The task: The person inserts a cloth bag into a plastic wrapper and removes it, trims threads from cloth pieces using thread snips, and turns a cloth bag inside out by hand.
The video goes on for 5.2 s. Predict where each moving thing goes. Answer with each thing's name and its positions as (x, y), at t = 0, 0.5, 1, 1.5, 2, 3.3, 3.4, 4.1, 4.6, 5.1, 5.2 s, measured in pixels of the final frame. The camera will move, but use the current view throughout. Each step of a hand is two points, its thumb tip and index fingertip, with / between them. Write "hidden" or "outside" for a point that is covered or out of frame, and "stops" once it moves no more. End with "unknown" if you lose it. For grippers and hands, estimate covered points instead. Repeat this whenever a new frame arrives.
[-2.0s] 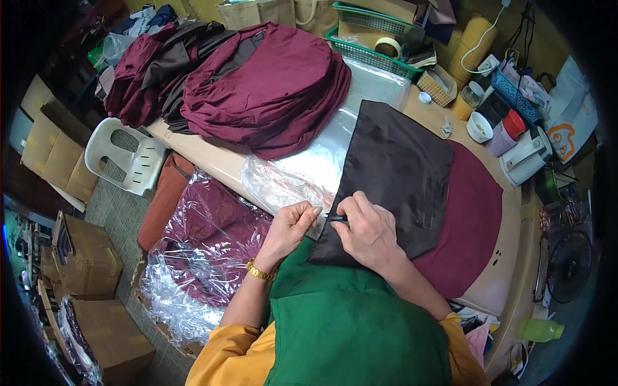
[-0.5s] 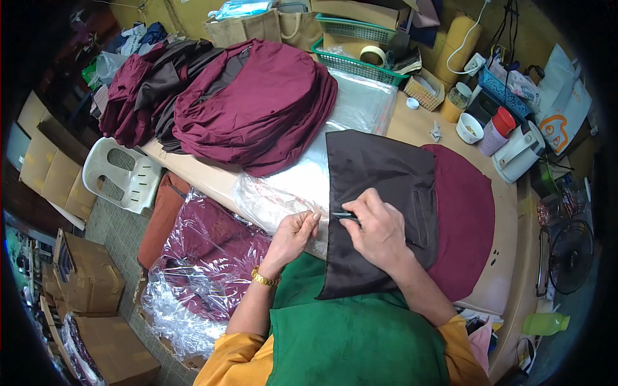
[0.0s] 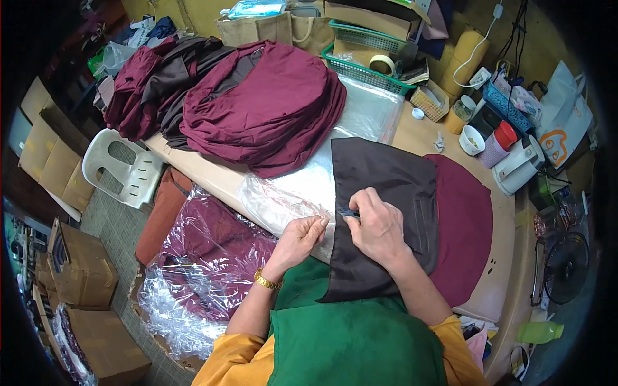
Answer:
maroon cloth bag with dark lining: (413, 214) (413, 214) (413, 214) (409, 219) (408, 219) (420, 220) (424, 222) (424, 222) (413, 225) stops
black thread snips: (351, 213) (361, 194) (362, 196) (338, 218) (338, 223) (361, 195) (378, 183) (377, 204) (343, 204) (341, 198) (344, 196)
left hand: (326, 218)/(319, 241) (318, 208)/(318, 230) (319, 218)/(319, 218) (322, 220)/(320, 223) (320, 220)/(319, 224) (330, 203)/(326, 221) (322, 184)/(326, 192) (319, 201)/(312, 219) (324, 202)/(318, 222) stops
right hand: (350, 218)/(357, 210) (350, 196)/(362, 182) (354, 201)/(358, 190) (339, 225)/(342, 216) (340, 228)/(343, 222) (357, 200)/(361, 192) (369, 182)/(379, 177) (366, 197)/(369, 200) (345, 210)/(349, 199) (347, 204)/(350, 195) (349, 204)/(354, 194)

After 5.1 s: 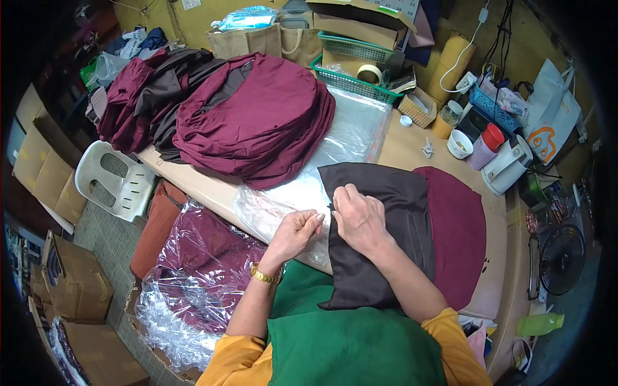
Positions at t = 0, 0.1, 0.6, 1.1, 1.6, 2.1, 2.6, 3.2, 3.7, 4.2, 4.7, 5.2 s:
maroon cloth bag with dark lining: (406, 230) (405, 229) (408, 232) (410, 228) (408, 235) (406, 237) (421, 238) (421, 238) (418, 241) (403, 235) (407, 237) (405, 243)
black thread snips: (334, 207) (336, 205) (369, 183) (400, 163) (407, 178) (410, 175) (354, 208) (350, 205) (370, 200) (372, 200) (361, 168) (394, 187)
left hand: (321, 215)/(317, 235) (320, 214)/(316, 233) (306, 207)/(308, 208) (324, 185)/(320, 205) (289, 168)/(298, 194) (322, 202)/(328, 211) (322, 207)/(326, 213) (324, 215)/(330, 223) (318, 205)/(324, 220) (303, 217)/(301, 219) (340, 195)/(342, 194) (287, 193)/(281, 185)
right hand: (340, 212)/(343, 204) (341, 212)/(346, 202) (350, 178)/(361, 161) (389, 160)/(394, 164) (392, 172)/(396, 180) (395, 169)/(405, 164) (353, 216)/(361, 202) (355, 214)/(361, 205) (359, 201)/(370, 191) (360, 195)/(365, 197) (350, 164)/(353, 154) (377, 187)/(380, 191)

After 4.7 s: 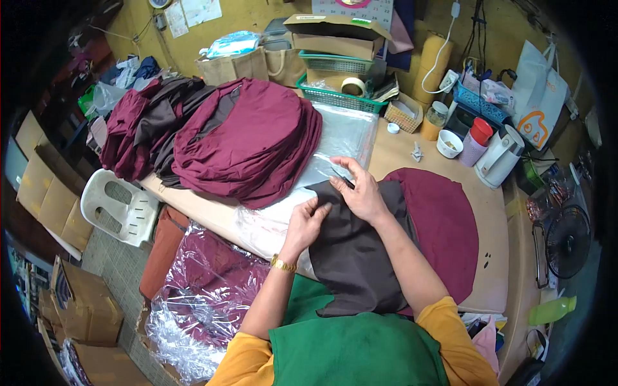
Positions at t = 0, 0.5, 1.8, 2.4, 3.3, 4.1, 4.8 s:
maroon cloth bag with dark lining: (398, 241) (396, 247) (413, 244) (395, 249) (400, 249) (404, 242) (405, 244)
black thread snips: (345, 179) (379, 194) (344, 231) (359, 210) (402, 196) (372, 215) (362, 233)
left hand: (328, 207)/(331, 206) (276, 210)/(271, 203) (316, 224)/(321, 230) (328, 235)/(326, 227) (260, 217)/(263, 242) (265, 221)/(269, 220) (311, 222)/(317, 225)
right hand: (333, 177)/(336, 167) (360, 196)/(364, 200) (347, 239)/(350, 227) (337, 226)/(343, 228) (375, 189)/(384, 199) (349, 217)/(360, 216) (347, 235)/(354, 226)

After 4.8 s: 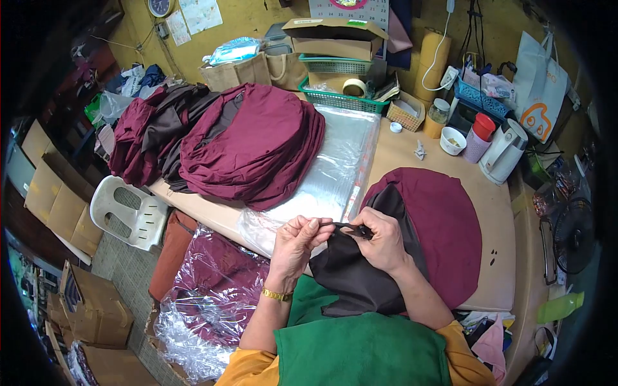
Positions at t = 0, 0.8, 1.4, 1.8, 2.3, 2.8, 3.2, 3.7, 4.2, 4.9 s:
maroon cloth bag with dark lining: (406, 241) (411, 242) (397, 251) (405, 239) (397, 234) (385, 234) (375, 235) (362, 227) (358, 225) (371, 230)
black thread snips: (359, 231) (338, 229) (376, 201) (445, 132) (412, 161) (428, 128) (389, 150) (405, 157) stops
left hand: (312, 221)/(318, 224) (319, 223)/(319, 234) (342, 234)/(331, 224) (297, 247)/(294, 264) (276, 248)/(268, 242) (275, 285)/(271, 284) (273, 280)/(269, 283) (236, 263)/(242, 242) (355, 265)/(363, 256) (345, 247)/(346, 203)
right hand: (348, 233)/(354, 224) (341, 237)/(352, 236) (361, 194)/(361, 200) (432, 126)/(428, 131) (401, 154)/(402, 149) (415, 125)/(415, 128) (377, 152)/(387, 146) (353, 134)/(351, 130) (380, 251)/(378, 246) (352, 246)/(354, 225)

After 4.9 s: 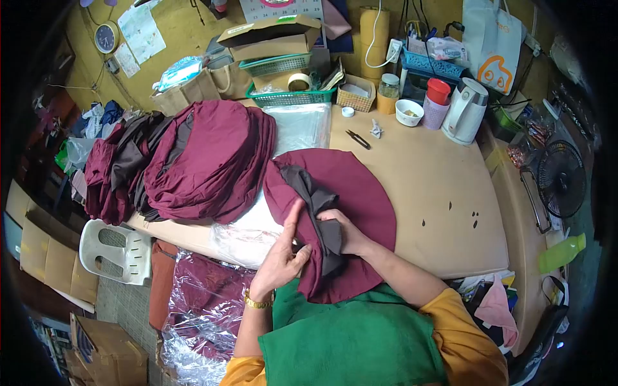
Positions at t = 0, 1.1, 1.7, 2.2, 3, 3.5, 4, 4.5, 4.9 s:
maroon cloth bag with dark lining: (330, 220) (324, 202) (321, 222) (324, 222) (333, 211) (322, 179) (362, 168) (371, 206) (351, 235)
left hand: (306, 243)/(296, 199) (346, 250)/(345, 242) (327, 240)/(315, 231) (318, 233)/(313, 226) (354, 241)/(359, 233) (369, 271)/(377, 263) (325, 252)/(320, 249) (331, 252)/(341, 216) (308, 198)/(296, 187)
right hand: (318, 239)/(315, 219) (337, 219)/(342, 218) (353, 258)/(365, 253) (349, 273)/(350, 259) (341, 251)/(338, 233) (335, 191)/(325, 179) (378, 154)/(368, 144) (368, 201)/(370, 174) (350, 230)/(352, 208)

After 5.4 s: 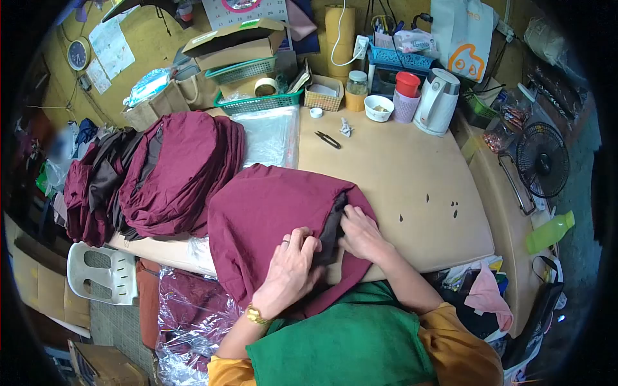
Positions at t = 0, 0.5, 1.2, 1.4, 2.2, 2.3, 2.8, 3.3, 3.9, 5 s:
maroon cloth bag with dark lining: (288, 232) (290, 235) (308, 219) (301, 232) (320, 210) (326, 216) (327, 221) (329, 202) (348, 226) (356, 216)
left hand: (313, 259)/(314, 245) (269, 238)/(275, 236) (285, 266)/(309, 233) (275, 254)/(289, 212) (320, 284)/(354, 250) (288, 256)/(315, 216) (329, 255)/(352, 218) (288, 243)/(272, 209) (296, 252)/(290, 233) (302, 248)/(297, 230)
right hand: (342, 232)/(342, 220) (327, 236)/(321, 233) (332, 196)/(316, 192) (316, 248)/(302, 232) (300, 207)/(297, 199) (299, 218)/(300, 207) (330, 228)/(323, 219) (354, 168)/(349, 160) (322, 254)/(317, 243) (339, 232)/(332, 221)

